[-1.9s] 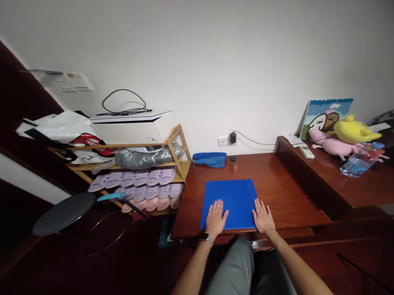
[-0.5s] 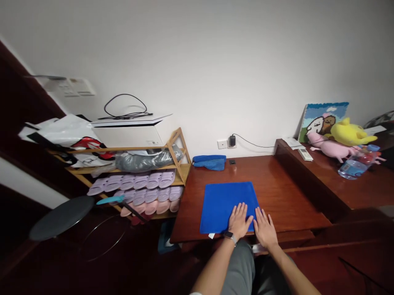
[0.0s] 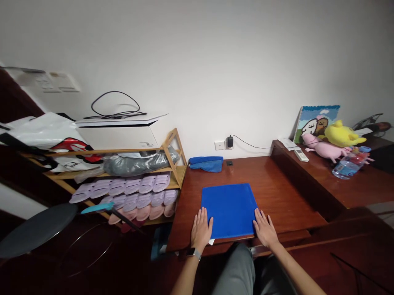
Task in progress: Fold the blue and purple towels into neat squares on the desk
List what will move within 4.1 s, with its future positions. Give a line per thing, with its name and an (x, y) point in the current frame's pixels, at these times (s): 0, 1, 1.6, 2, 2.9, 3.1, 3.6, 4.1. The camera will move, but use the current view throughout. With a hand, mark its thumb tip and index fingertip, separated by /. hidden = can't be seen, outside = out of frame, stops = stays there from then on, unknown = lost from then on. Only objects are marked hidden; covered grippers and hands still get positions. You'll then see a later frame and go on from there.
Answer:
left hand: (211, 218)/(206, 207) (249, 207)/(247, 196) (217, 209)/(212, 199) (218, 209)/(212, 199) (243, 195)/(239, 186) (216, 193)/(210, 186) (211, 193)/(205, 186) (233, 193)/(231, 184)
right hand: (254, 220)/(254, 209) (248, 205)/(249, 196) (248, 205)/(250, 196) (243, 192)/(246, 185) (244, 193)/(246, 186) (243, 192)/(246, 185) (242, 189)/(244, 182) (242, 188)/(244, 182)

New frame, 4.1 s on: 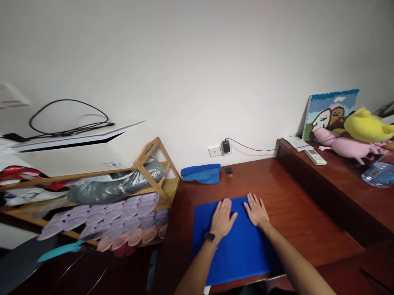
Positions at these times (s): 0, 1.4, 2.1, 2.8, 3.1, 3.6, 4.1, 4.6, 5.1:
left hand: (235, 214)/(231, 201) (202, 214)/(198, 203) (232, 230)/(226, 215) (204, 235)/(196, 222) (222, 234)/(217, 217) (215, 244)/(208, 227) (208, 245)/(200, 228) (267, 250)/(260, 228) (206, 264)/(199, 243)
right hand: (245, 204)/(247, 195) (251, 219)/(253, 207) (251, 221)/(253, 208) (251, 230)/(255, 216) (251, 230)/(255, 215) (251, 231)/(255, 217) (254, 246)/(257, 227) (258, 250)/(254, 230) (253, 246)/(258, 227)

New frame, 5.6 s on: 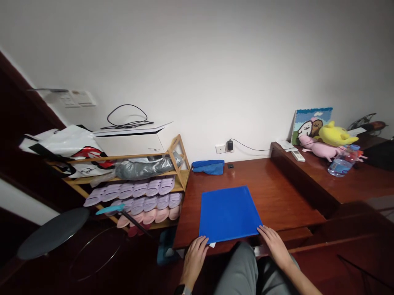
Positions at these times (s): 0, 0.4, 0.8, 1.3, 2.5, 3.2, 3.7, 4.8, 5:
dark blue folded towel: (228, 213) (229, 215) (241, 237) (261, 245) (259, 164) (259, 168) stops
light blue long towel: (209, 168) (209, 168) (209, 168) (209, 168) (209, 168) (209, 168) (209, 168) (230, 177) (235, 189)
left hand: (204, 247)/(209, 239) (200, 239)/(204, 232) (198, 225)/(198, 222) (199, 239)/(204, 238) (246, 181)/(249, 181) (197, 196)/(199, 194) (198, 198)/(200, 195) (220, 199)/(222, 193) (208, 205)/(210, 202)
right hand: (267, 242)/(256, 230) (271, 233)/(261, 224) (294, 214)/(284, 206) (343, 242)/(332, 230) (281, 176)/(277, 174) (241, 178)/(237, 180) (220, 175)/(217, 176) (234, 133)/(235, 133) (263, 132)/(264, 131)

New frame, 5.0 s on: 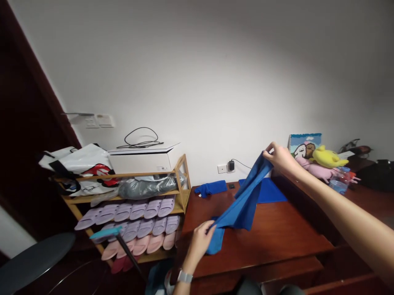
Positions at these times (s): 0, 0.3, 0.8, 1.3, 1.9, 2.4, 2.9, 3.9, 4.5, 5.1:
light blue long towel: (240, 209) (232, 213) (231, 213) (244, 247) (236, 245) (239, 200) (240, 230) (242, 233) stops
left hand: (214, 226)/(216, 223) (192, 208)/(193, 208) (196, 203)/(192, 207) (187, 256)/(186, 259) (182, 222)/(178, 226) (175, 208)/(180, 205) (182, 269)/(192, 263) (193, 257)/(196, 243) (202, 225)/(201, 216) (202, 226)/(200, 216)
right hand: (265, 154)/(265, 153) (284, 160)/(282, 159) unknown

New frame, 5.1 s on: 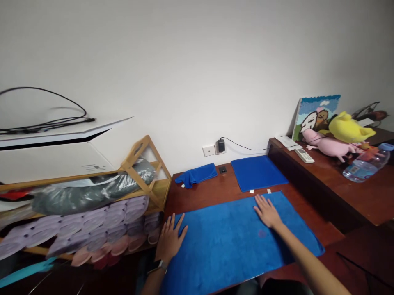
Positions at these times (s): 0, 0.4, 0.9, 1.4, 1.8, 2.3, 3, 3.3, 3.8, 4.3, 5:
left hand: (186, 228)/(183, 215) (185, 227)/(182, 214) (180, 225)/(177, 215) (180, 226)/(175, 214) (180, 225)/(175, 214) (195, 250)/(193, 234) (187, 256)/(183, 238) (187, 256)/(183, 238) (186, 254)/(183, 236) (185, 231)/(183, 220) (187, 222)/(184, 210)
right hand: (255, 207)/(255, 196) (278, 200)/(278, 191) (257, 199)/(256, 188) (255, 207)/(254, 197) (280, 198)/(281, 190) (210, 244)/(210, 226) (286, 222)/(287, 210) (217, 259)/(216, 237) (297, 225)/(297, 212) (262, 213)/(261, 200) (280, 200)/(281, 191)

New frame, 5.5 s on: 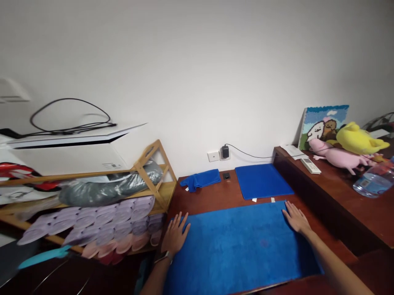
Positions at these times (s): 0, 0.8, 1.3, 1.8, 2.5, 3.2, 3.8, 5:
light blue long towel: (237, 247) (238, 240) (239, 244) (232, 257) (195, 267) (191, 268) (171, 258) outside
left hand: (188, 224)/(187, 213) (285, 256)/(280, 251) (327, 269)/(328, 261) (257, 271)/(251, 278) outside outside (105, 287)/(103, 288) (110, 253)/(115, 226)
right hand: (284, 209)/(285, 202) (286, 198)/(284, 198) (286, 198)/(285, 199) (244, 190)/(242, 192) (172, 224)/(170, 227) (170, 221)/(166, 223) (214, 196)/(212, 194) (324, 224)/(302, 203)

